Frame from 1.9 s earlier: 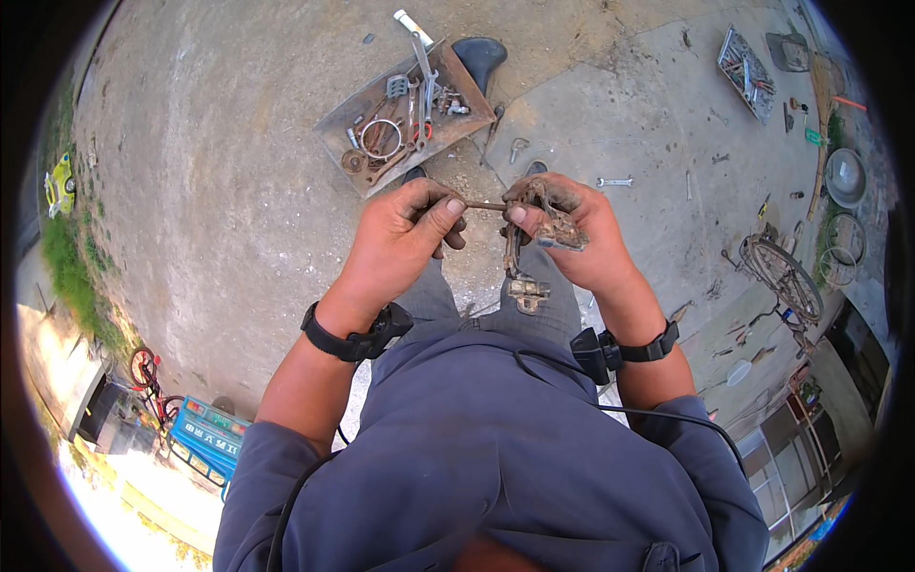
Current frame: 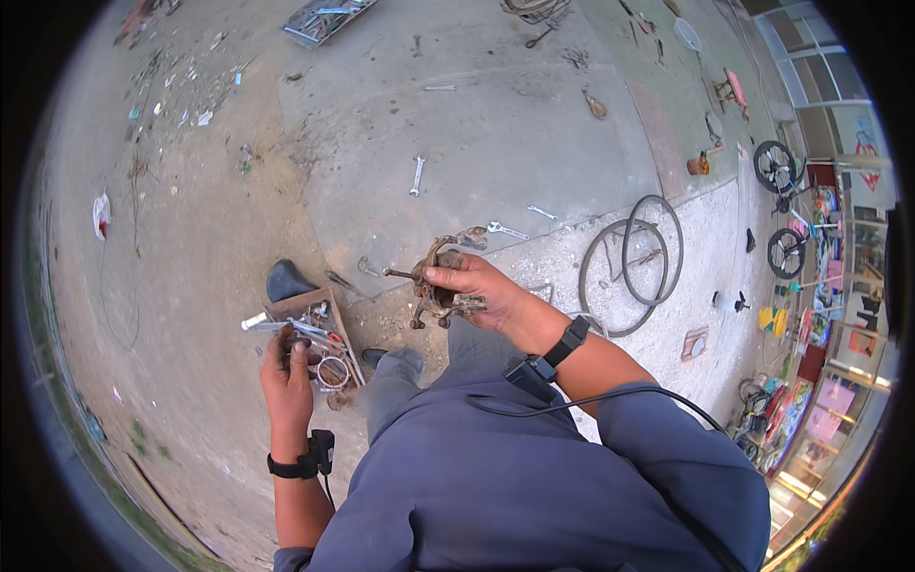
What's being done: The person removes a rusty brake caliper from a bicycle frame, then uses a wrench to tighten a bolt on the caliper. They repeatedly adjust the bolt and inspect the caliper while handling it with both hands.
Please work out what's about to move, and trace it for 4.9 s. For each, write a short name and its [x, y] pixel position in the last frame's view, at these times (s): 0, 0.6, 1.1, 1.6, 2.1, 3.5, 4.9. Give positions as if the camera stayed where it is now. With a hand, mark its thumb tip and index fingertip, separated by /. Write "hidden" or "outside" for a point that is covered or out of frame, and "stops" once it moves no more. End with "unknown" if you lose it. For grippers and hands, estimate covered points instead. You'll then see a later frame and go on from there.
rusty brake caliper: [435, 280] [660, 212] [687, 163] [697, 120] [699, 110] [761, 141] [782, 100]
left hand: [298, 341]/[293, 324] [512, 41]/[543, 84] [529, 21]/[540, 58] [520, 47]/[521, 78] [533, 57]/[532, 87] [652, 23]/[640, 42] [717, 29]/[709, 40]
right hand: [429, 267]/[416, 272] [668, 196]/[655, 195] [692, 152]/[683, 152] [698, 110]/[690, 112] [698, 99]/[691, 102] [764, 136]/[758, 136] [783, 97]/[780, 97]

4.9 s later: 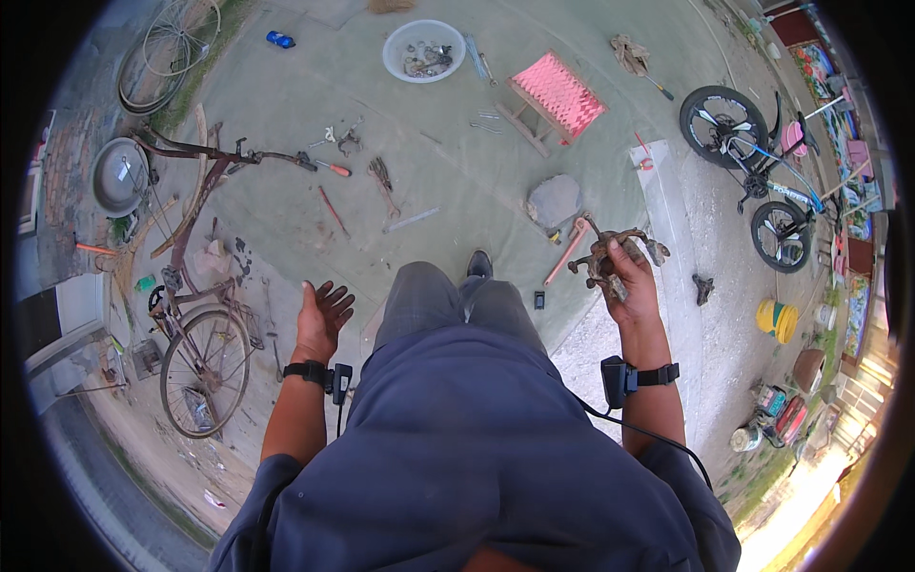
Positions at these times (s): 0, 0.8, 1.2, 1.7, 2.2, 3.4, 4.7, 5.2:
rusty brake caliper: [608, 259] outside outside [415, 43] [403, 45] [396, 35] [414, 90] [421, 114]
silver offset ring wrench: hidden hidden [483, 133] [483, 133] [483, 133] hidden [440, 121] [443, 139]
left hand: [304, 283]/[332, 283] [313, 183]/[340, 188] [407, 181]/[424, 185] [471, 142]/[473, 151] [494, 126]/[487, 130] [458, 130]/[456, 133] [422, 122]/[420, 122] [425, 144]/[426, 142]
right hand: [613, 242]/[603, 237] outside outside [401, 44]/[404, 49] [393, 44]/[393, 52] [386, 29]/[385, 38] [411, 97]/[402, 98] [413, 113]/[409, 119]

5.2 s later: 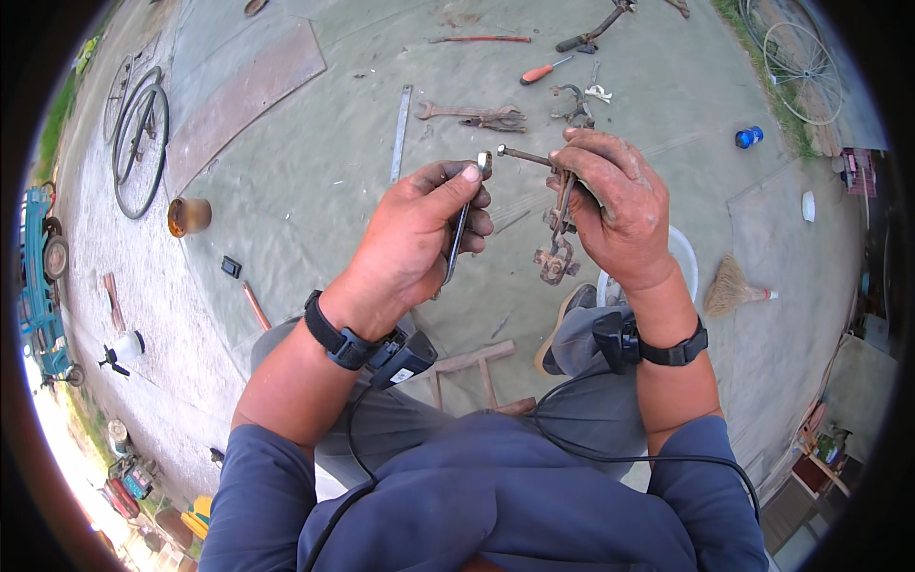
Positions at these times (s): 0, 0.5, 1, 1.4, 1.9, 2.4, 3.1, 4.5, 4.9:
rusty brake caliper: [562, 200] [562, 212] [559, 219] [556, 223] [564, 219] [569, 218] [583, 206] [600, 190] [647, 161]
silver offset ring wrench: [462, 219] [475, 226] [472, 231] [477, 237] [479, 228] [479, 227] [494, 184] [507, 171] [562, 169]
left hand: [474, 166]/[484, 177] [490, 167]/[496, 180] [495, 172]/[497, 184] [498, 177]/[503, 192] [500, 175]/[501, 188] [499, 174]/[503, 187] [508, 190]/[504, 175] [445, 122]/[475, 117] [514, 187]/[527, 166]
right hand: [575, 185]/[565, 157] [573, 197]/[564, 169] [572, 194]/[560, 178] [570, 201]/[555, 181] [574, 202]/[561, 177] [573, 198]/[567, 174] [586, 169]/[561, 182] [588, 173]/[589, 190] [643, 140]/[631, 155]

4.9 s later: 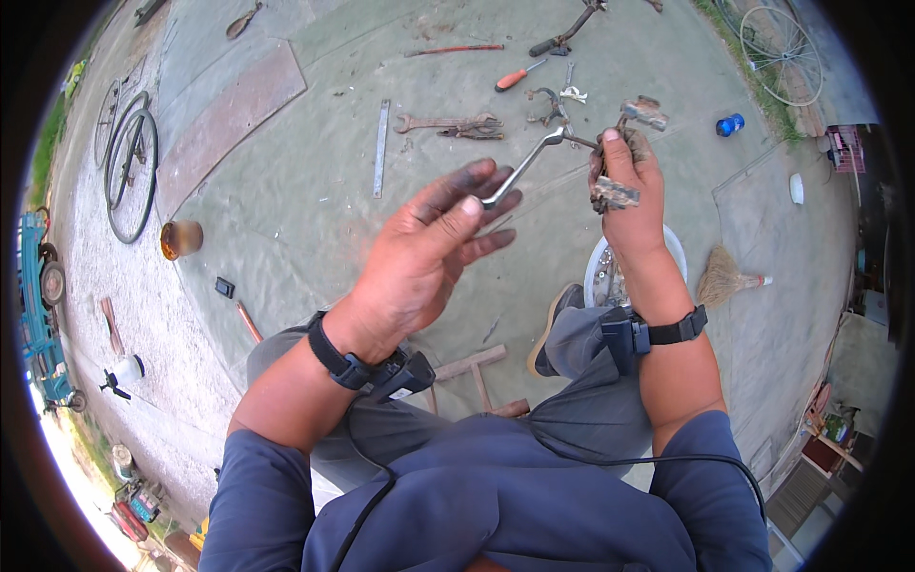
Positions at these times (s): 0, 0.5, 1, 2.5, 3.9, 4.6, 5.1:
rusty brake caliper: [615, 154] [612, 160] [568, 188] [630, 155] [577, 195] [623, 163] [580, 176]
silver offset ring wrench: [520, 169] [512, 180] [473, 176] [532, 176] [480, 174] [523, 166] [495, 163]
left hand: [474, 190]/[492, 170] [466, 192]/[474, 184] [409, 131]/[435, 120] [495, 218]/[497, 210] [429, 132]/[434, 121] [472, 191]/[475, 185] [459, 151]/[470, 133]
right hand: [609, 134]/[599, 150] [611, 138]/[590, 156] [560, 167]/[564, 184] [627, 127]/[607, 142] [566, 175]/[562, 193] [615, 135]/[597, 154] [571, 156]/[568, 172]

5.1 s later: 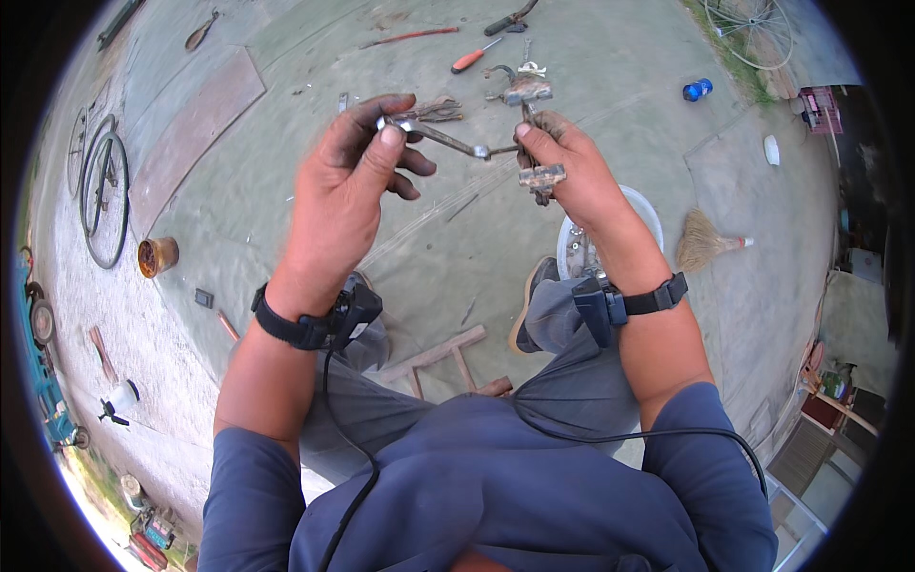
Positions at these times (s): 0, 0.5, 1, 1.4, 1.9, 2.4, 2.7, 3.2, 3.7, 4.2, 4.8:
rusty brake caliper: [532, 143] [573, 123] [528, 148] [580, 120] [528, 170] [562, 123] [571, 123] [524, 158] [567, 126] [528, 155] [544, 149]
silver offset ring wrench: [436, 136] [475, 148] [434, 145] [486, 144] [427, 159] [476, 142] [467, 144] [428, 152] [479, 159] [430, 151] [458, 207]
left hand: [397, 128]/[410, 110] [428, 170]/[435, 161] [401, 134]/[415, 117] [453, 196]/[458, 185] [380, 111]/[392, 109] [428, 182]/[437, 164] [418, 166]/[424, 160] [370, 128]/[391, 113] [439, 185]/[439, 172] [387, 129]/[393, 116] [462, 186]/[478, 193]
right hand: [520, 123]/[520, 140] [565, 99]/[551, 119] [512, 131]/[513, 147] [568, 93]/[552, 112] [508, 151]/[510, 172] [560, 94]/[550, 110] [559, 102]/[545, 123] [507, 137]/[507, 152] [557, 102]/[545, 124] [514, 138]/[513, 154] [531, 118]/[521, 132]

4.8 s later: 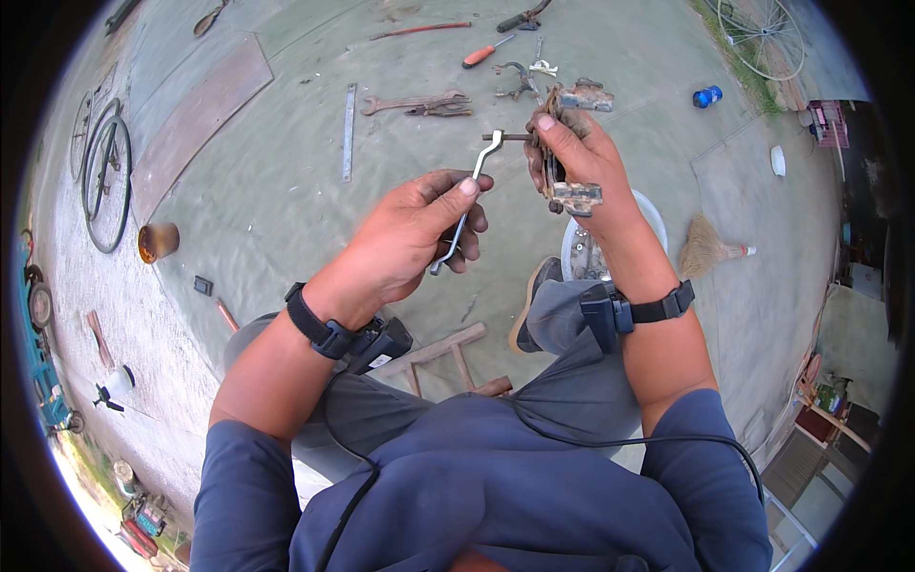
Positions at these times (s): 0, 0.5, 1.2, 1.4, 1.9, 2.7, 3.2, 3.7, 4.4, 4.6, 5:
rusty brake caliper: [556, 149] [558, 151] [533, 187] [533, 185] [533, 182] [538, 178] [535, 182] [536, 178] stops
silver offset ring wrench: [466, 203] [417, 151] [431, 150] [427, 150] [425, 152] [439, 158] [452, 166] [448, 160] [445, 159] [438, 156] [438, 157]
left hand: [472, 182]/[487, 190] [448, 152]/[454, 167] [473, 166]/[472, 176] [477, 172]/[472, 169] [469, 167]/[471, 170] [475, 188]/[466, 168] stops
right hand: [545, 116]/[534, 130] [549, 115]/[533, 129] [511, 165]/[509, 145] [510, 165]/[508, 142] [509, 163]/[507, 141] [522, 145]/[510, 152] [517, 143]/[508, 171] stops

